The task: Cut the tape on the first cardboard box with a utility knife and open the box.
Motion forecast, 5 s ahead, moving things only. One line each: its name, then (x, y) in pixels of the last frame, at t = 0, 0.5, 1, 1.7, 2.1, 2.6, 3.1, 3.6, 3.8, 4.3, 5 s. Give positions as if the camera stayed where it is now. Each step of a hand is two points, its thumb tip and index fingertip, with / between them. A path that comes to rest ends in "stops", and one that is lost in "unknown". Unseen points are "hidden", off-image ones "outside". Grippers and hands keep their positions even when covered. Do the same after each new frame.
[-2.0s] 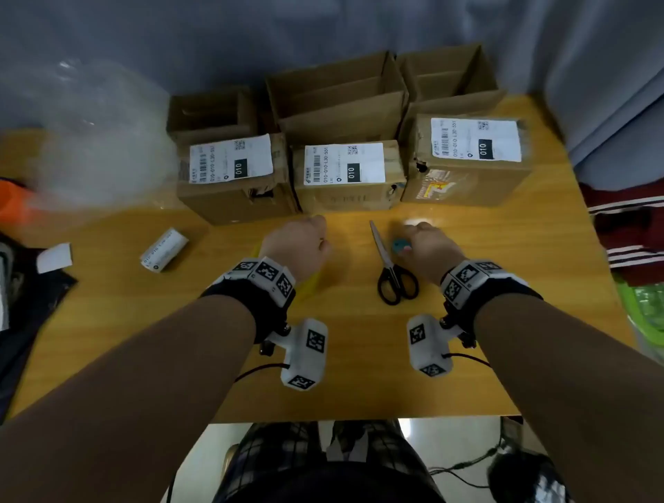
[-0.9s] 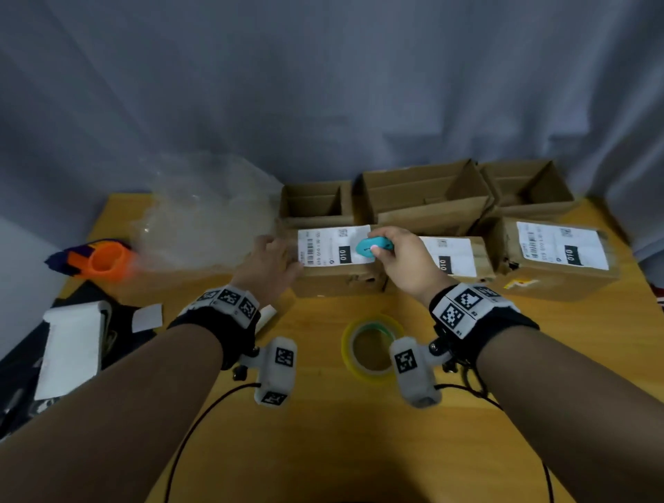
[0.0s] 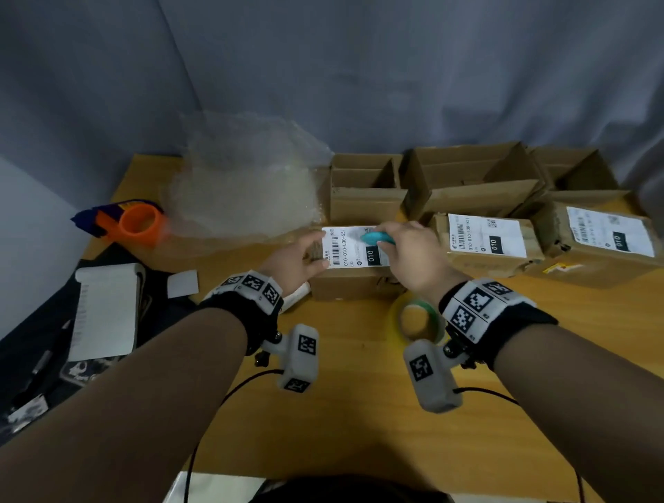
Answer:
small teal utility knife: (378, 238) (324, 244) (323, 243) (337, 245) (375, 247) (383, 241) (369, 258) (399, 257) (432, 257) (446, 261) (461, 269)
cardboard box with shipping label: (352, 261) (360, 261) (350, 267) (351, 264) (356, 260) (372, 261) (358, 273) (384, 269) (388, 268) (384, 269) (375, 265)
left hand: (327, 261)/(324, 229) (327, 266)/(319, 227) (326, 267)/(322, 236) (325, 268)/(322, 229) (325, 266)/(323, 227) (359, 282)/(363, 219) (347, 294)/(356, 231) (382, 295)/(383, 230) (381, 294)/(384, 230) (377, 298)/(380, 232) (420, 273)/(410, 229)
right hand: (382, 238)/(375, 227) (329, 250)/(326, 238) (323, 246)/(320, 245) (337, 246)/(329, 236) (382, 251)/(364, 242) (380, 242)/(369, 234) (368, 260)/(356, 250) (409, 261)/(391, 246) (450, 259)/(426, 251) (459, 262)/(441, 253) (464, 273)/(459, 263)

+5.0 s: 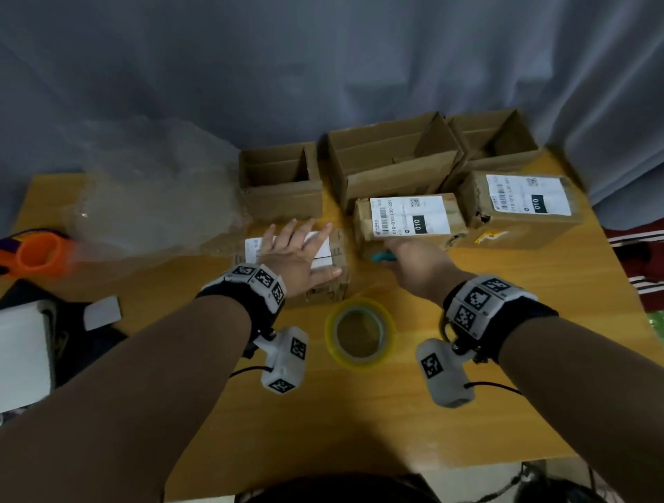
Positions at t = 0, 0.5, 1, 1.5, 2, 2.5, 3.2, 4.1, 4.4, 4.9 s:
small teal utility knife: (384, 256) (352, 232) (352, 227) (353, 237) (365, 247) (323, 244) (362, 238) (355, 222) (357, 230) (359, 244)
cardboard box with shipping label: (297, 264) (293, 257) (297, 254) (298, 254) (298, 251) (280, 263) (297, 276) (308, 255) stops
left hand: (340, 267)/(329, 222) (344, 269)/(310, 209) (344, 272)/(311, 219) (345, 271)/(311, 220) (344, 267)/(307, 220) (290, 258)/(258, 248) (292, 274)/(328, 243) (314, 282)/(305, 225) (314, 283)/(303, 228) (317, 280)/(303, 212)
right hand: (386, 260)/(383, 249) (348, 231)/(345, 228) (345, 227)/(342, 226) (349, 236)/(346, 234) (360, 245)/(357, 242) (320, 242)/(318, 236) (359, 243)/(358, 231) (353, 221)/(346, 216) (354, 229)/(348, 221) (357, 241)/(351, 236)

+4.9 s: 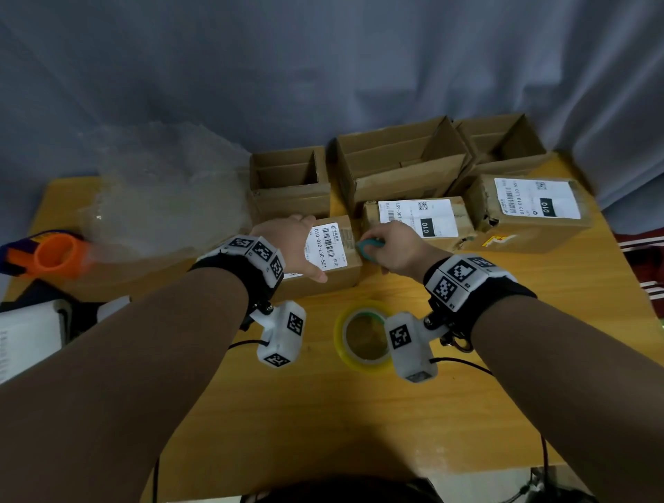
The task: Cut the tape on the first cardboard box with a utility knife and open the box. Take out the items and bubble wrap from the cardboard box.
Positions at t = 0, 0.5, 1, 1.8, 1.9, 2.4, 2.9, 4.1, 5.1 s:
small teal utility knife: (368, 246) (364, 254) (377, 264) (400, 271) stops
cardboard box with shipping label: (316, 256) (307, 270) (310, 273) (318, 293) (317, 293) (315, 295) (304, 288) (307, 281) (302, 278)
left hand: (327, 281)/(312, 214) (324, 293)/(302, 231) (334, 275)/(294, 243) (320, 276)/(296, 277) (320, 277)/(299, 276) (320, 291)/(308, 275) (280, 262)/(281, 239) (280, 308)/(293, 279) (304, 331)/(271, 253)
right hand: (366, 243)/(360, 238) (365, 255)/(349, 252) (369, 268)/(373, 259) (331, 265)/(353, 248) (330, 271)/(357, 245) (332, 273)/(354, 246) (323, 262)/(351, 238) (345, 292)/(326, 279) (329, 310)/(346, 234)

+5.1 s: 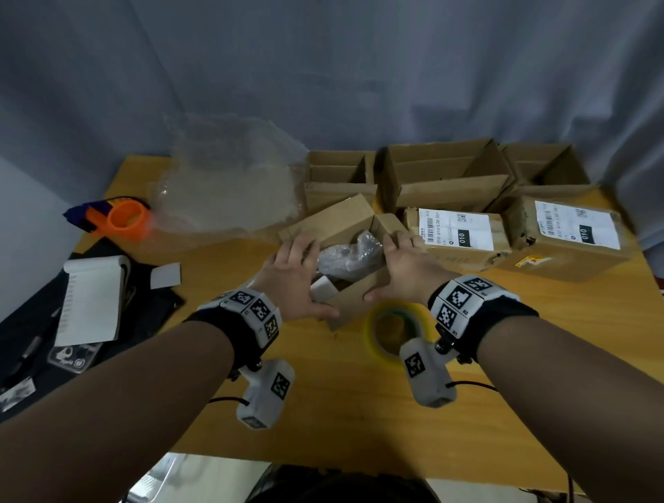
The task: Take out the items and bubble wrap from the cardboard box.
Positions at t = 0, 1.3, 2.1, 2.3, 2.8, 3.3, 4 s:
cardboard box with shipping label: (343, 263) (349, 265) (352, 265) (347, 262) (359, 224) outside (635, 328)
small white cube: (324, 289) (322, 281) (311, 228) (265, 235) (266, 200) (486, 173) (470, 266)
left hand: (338, 313)/(317, 239) (330, 314)/(322, 233) (306, 228)/(295, 217) (264, 229)/(258, 225) (264, 194)/(259, 195) (492, 167)/(472, 162) (477, 260)/(460, 257)
right hand: (364, 298)/(386, 232) (328, 290)/(324, 272) (336, 251)/(333, 216) (368, 300)/(362, 276) (372, 244)/(372, 242) (614, 246)/(618, 231) (544, 300)/(561, 300)

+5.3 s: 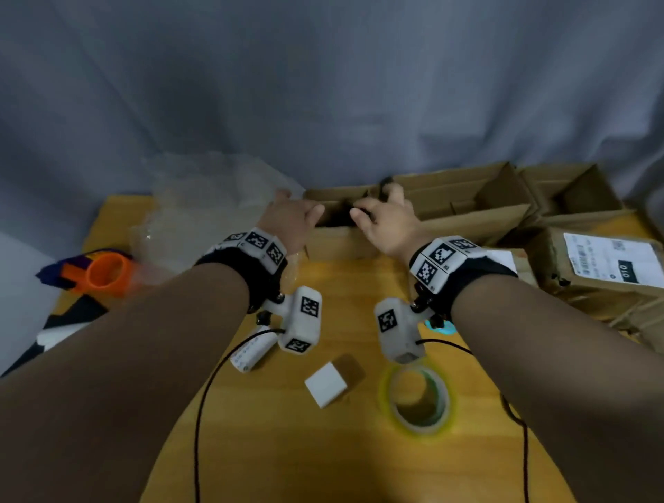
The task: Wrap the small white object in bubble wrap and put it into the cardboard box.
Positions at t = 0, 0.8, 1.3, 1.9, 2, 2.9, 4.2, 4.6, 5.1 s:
small plain open cardboard box: (340, 223) (356, 293) (354, 299) (354, 299) (354, 299) (354, 299) (358, 315) (347, 310) (344, 310)
clear bubble wrap sheet: (213, 211) (213, 211) (213, 211) (223, 214) (220, 215) (280, 210) (354, 242) (324, 299) (339, 305)
left hand: (318, 205)/(314, 210) (338, 323)/(314, 259) (277, 272)/(266, 250) (267, 251)/(269, 249) (263, 237)/(264, 243) (212, 57)/(252, 108) (330, 307)/(319, 305) (318, 329)/(302, 286) (322, 328)/(305, 316)
right hand: (354, 209)/(357, 204) (403, 309)/(395, 256) (384, 263)/(391, 232) (327, 253)/(323, 246) (329, 252)/(325, 245) (262, 244)/(309, 172) (366, 258)/(371, 242) (381, 313)/(329, 291) (374, 319)/(365, 296)

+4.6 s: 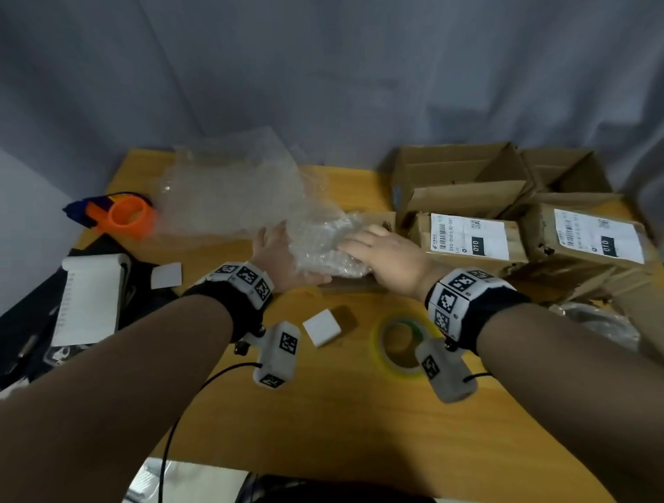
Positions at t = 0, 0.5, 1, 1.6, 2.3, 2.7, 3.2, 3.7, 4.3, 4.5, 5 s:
small white cube: (322, 328) (322, 328) (333, 326) (368, 233) (368, 228) (410, 189) (447, 177) (353, 246) (362, 251) (365, 250) (362, 261)
clear bubble wrap sheet: (328, 244) (341, 247) (334, 247) (377, 267) (360, 254) (368, 211) (390, 182) (353, 212) (345, 231) (345, 236) (350, 251)
left hand: (320, 273)/(308, 236) (324, 264)/(310, 253) (337, 341)/(330, 300) (375, 258)/(369, 209) (355, 233)/(346, 236) (349, 204)/(334, 205) (333, 268)/(344, 232) (355, 279)/(348, 255) (331, 263)/(332, 237) (332, 262)/(333, 236) (333, 264)/(332, 262)
right hand: (379, 259)/(333, 236) (371, 267)/(366, 247) (344, 265)/(358, 248) (358, 216)/(360, 219) (363, 228)/(362, 210) (385, 191)/(402, 178) (429, 164)/(452, 166) (358, 264)/(354, 237) (358, 264)/(357, 243) (364, 262)/(364, 247) (371, 265)/(370, 252)

